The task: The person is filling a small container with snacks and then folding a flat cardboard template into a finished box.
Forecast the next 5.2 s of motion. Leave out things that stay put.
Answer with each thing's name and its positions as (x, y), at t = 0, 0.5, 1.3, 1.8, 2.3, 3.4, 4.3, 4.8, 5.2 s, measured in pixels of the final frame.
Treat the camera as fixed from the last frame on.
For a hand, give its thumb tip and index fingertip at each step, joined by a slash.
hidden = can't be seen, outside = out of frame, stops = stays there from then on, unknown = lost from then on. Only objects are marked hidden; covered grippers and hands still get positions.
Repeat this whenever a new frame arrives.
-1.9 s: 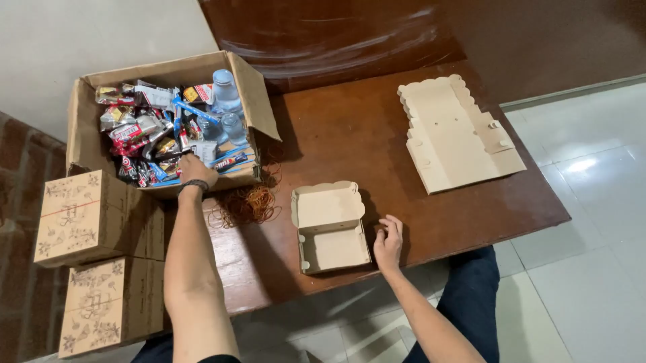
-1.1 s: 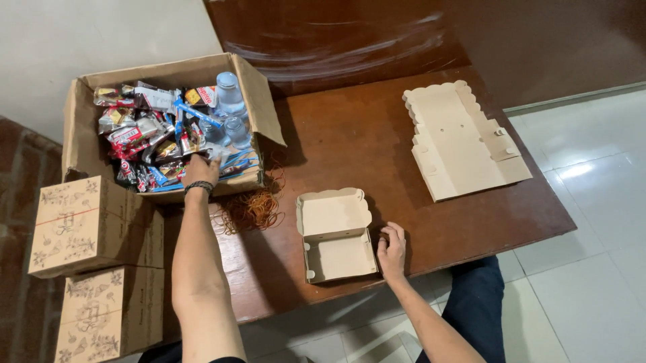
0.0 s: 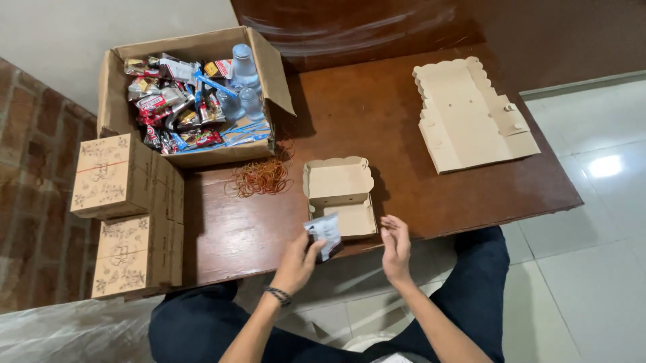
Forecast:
brown and white snack packet: (324, 234) (353, 229) (336, 213) (337, 208) (333, 207) (328, 220) stops
left hand: (331, 240)/(325, 244) (342, 252)/(336, 231) (338, 266)/(332, 236) (336, 264)/(332, 235) (333, 266)/(331, 235) (333, 263)/(330, 237) (339, 265)/(329, 234) (337, 265)/(326, 238) (336, 266)/(327, 242)
right hand: (385, 229)/(388, 217) (351, 237)/(355, 228) (339, 221)/(345, 199) (342, 220)/(343, 208) (344, 215)/(342, 209) (326, 232)/(324, 213) (330, 231)/(326, 223) (330, 231)/(326, 227) (331, 237)/(327, 226)

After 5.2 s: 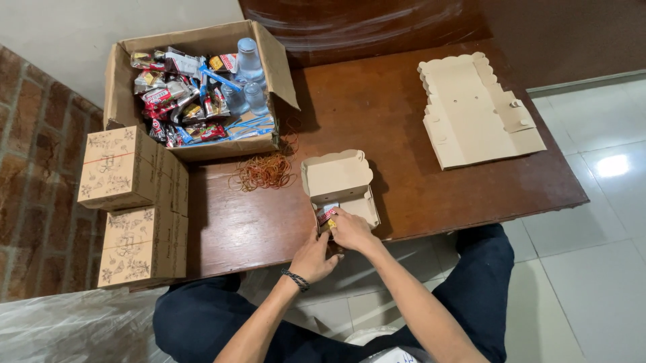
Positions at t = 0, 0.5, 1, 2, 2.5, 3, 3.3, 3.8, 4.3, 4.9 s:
blue snack stick: (204, 84) (204, 84) (204, 84) (204, 84) (204, 84) (204, 84) (204, 84) (202, 85) (248, 195) (338, 231)
left hand: (339, 258)/(330, 235) (340, 259)/(331, 234) (337, 255)/(321, 231) (295, 228)/(283, 204) (227, 154)/(215, 143) (220, 124)/(208, 123) (221, 108)/(211, 101) (228, 115)/(205, 109) (258, 218)/(239, 197) (331, 250)/(332, 230)
right hand: (334, 230)/(330, 220) (333, 235)/(332, 223) (336, 226)/(334, 215) (390, 207)/(389, 198) (390, 207)/(386, 200) (392, 207)/(388, 202) (392, 206)/(387, 202) (391, 208)/(387, 201) (395, 213)/(395, 204) (345, 240)/(344, 223)

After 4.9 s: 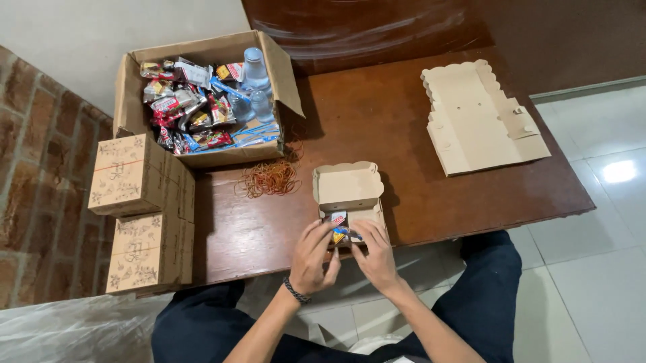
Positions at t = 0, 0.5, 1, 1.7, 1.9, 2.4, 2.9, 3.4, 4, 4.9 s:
blue snack stick: (343, 232) (347, 240) (357, 211) (334, 218) (333, 219) (331, 220) (332, 219) (333, 220) (336, 221) (342, 228)
left hand: (336, 251)/(336, 231) (341, 254)/(341, 233) (340, 268)/(337, 236) (338, 273)/(342, 245) (339, 273)/(344, 247) (336, 275)/(341, 245) (335, 273)/(339, 246) (334, 274)/(340, 247) (331, 269)/(339, 244) (334, 264)/(337, 239)
right hand: (349, 241)/(349, 225) (342, 243)/(346, 241) (350, 215)/(363, 231) (329, 224)/(340, 234) (327, 227)/(338, 235) (328, 231)/(334, 229) (341, 228)/(339, 222) (335, 227)/(337, 225) (333, 229)/(344, 222) (403, 206)/(403, 198)

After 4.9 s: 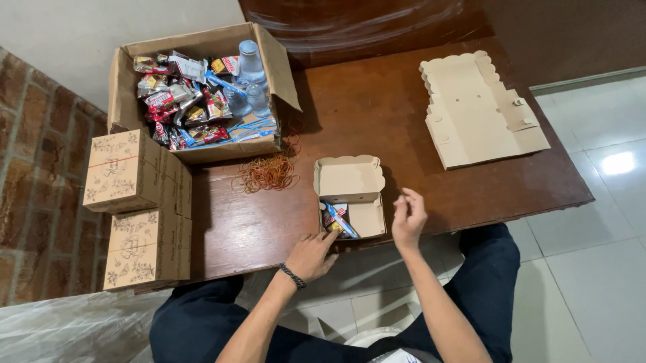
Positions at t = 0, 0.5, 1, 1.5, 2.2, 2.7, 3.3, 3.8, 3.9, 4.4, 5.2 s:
clear plastic water cup: (249, 56) (249, 56) (249, 56) (249, 56) (248, 51) (249, 60) (250, 66) (292, 166) (304, 201) (358, 243) (368, 216)
left hand: (334, 257)/(337, 232) (328, 248)/(339, 220) (281, 147)/(275, 120) (260, 89)/(249, 68) (256, 75)/(253, 44) (263, 77)/(252, 41) (262, 81)/(245, 72) (292, 192)/(286, 174) (298, 229)/(297, 208) (346, 264)/(350, 253) (337, 254)/(339, 237)
right hand: (403, 198)/(403, 190) (403, 210)/(402, 202) (397, 208)/(395, 202) (397, 208)/(395, 206) (398, 208)/(395, 204) (398, 209)/(395, 203) (397, 209)/(394, 204) (399, 213)/(397, 208) (398, 220)/(396, 215) (362, 246)/(349, 249) (360, 218)/(377, 218)

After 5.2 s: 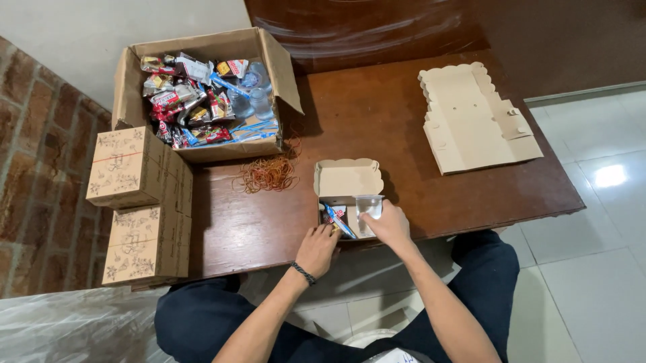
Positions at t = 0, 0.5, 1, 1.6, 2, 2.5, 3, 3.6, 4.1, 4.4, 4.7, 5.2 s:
left hand: (337, 250)/(339, 233) (332, 252)/(340, 237) (326, 255)/(340, 237) (330, 259)/(339, 237) (334, 256)/(339, 237) (340, 252)/(342, 238) (342, 252)/(343, 238) (332, 253)/(346, 231) (331, 233)/(320, 201) (274, 163)/(261, 146) (255, 128)/(245, 120) (262, 134)/(251, 127)
right hand: (360, 214)/(377, 215) (358, 219)/(373, 212) (355, 221)/(371, 209) (358, 215)/(368, 197) (377, 198)/(383, 185) (375, 185)/(374, 183) (377, 188)/(377, 185) (385, 190)/(386, 190) (387, 188)/(385, 188) (387, 189)/(383, 187) stops

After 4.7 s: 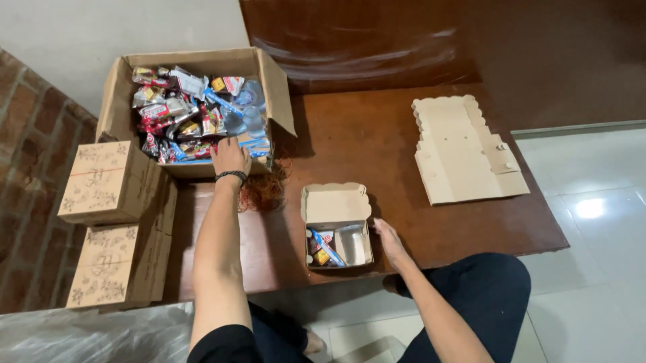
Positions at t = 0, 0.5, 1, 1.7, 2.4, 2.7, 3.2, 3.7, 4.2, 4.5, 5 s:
small cardboard box with scalloped lid: (337, 225) (337, 225) (337, 225) (337, 225) (337, 225) (337, 225) (338, 223) (340, 230) (341, 242) stops
left hand: (246, 147)/(236, 138) (252, 153)/(242, 144) (254, 149)/(243, 143) (227, 151)/(229, 154) (329, 251)/(334, 247) (334, 261)/(336, 255) (328, 251)/(324, 246) (326, 252)/(315, 236) (326, 261)/(324, 249) (315, 260)/(310, 247) (318, 249)/(295, 228)
right hand: (378, 220)/(368, 217) (377, 219)/(367, 216) (372, 222)/(371, 218) (366, 218)/(372, 217) (372, 221)/(383, 217) (375, 216)/(376, 207) (379, 217)/(373, 199) (361, 221)/(367, 199) (372, 239)/(363, 217) (376, 243)/(364, 222) (379, 245)/(365, 226)

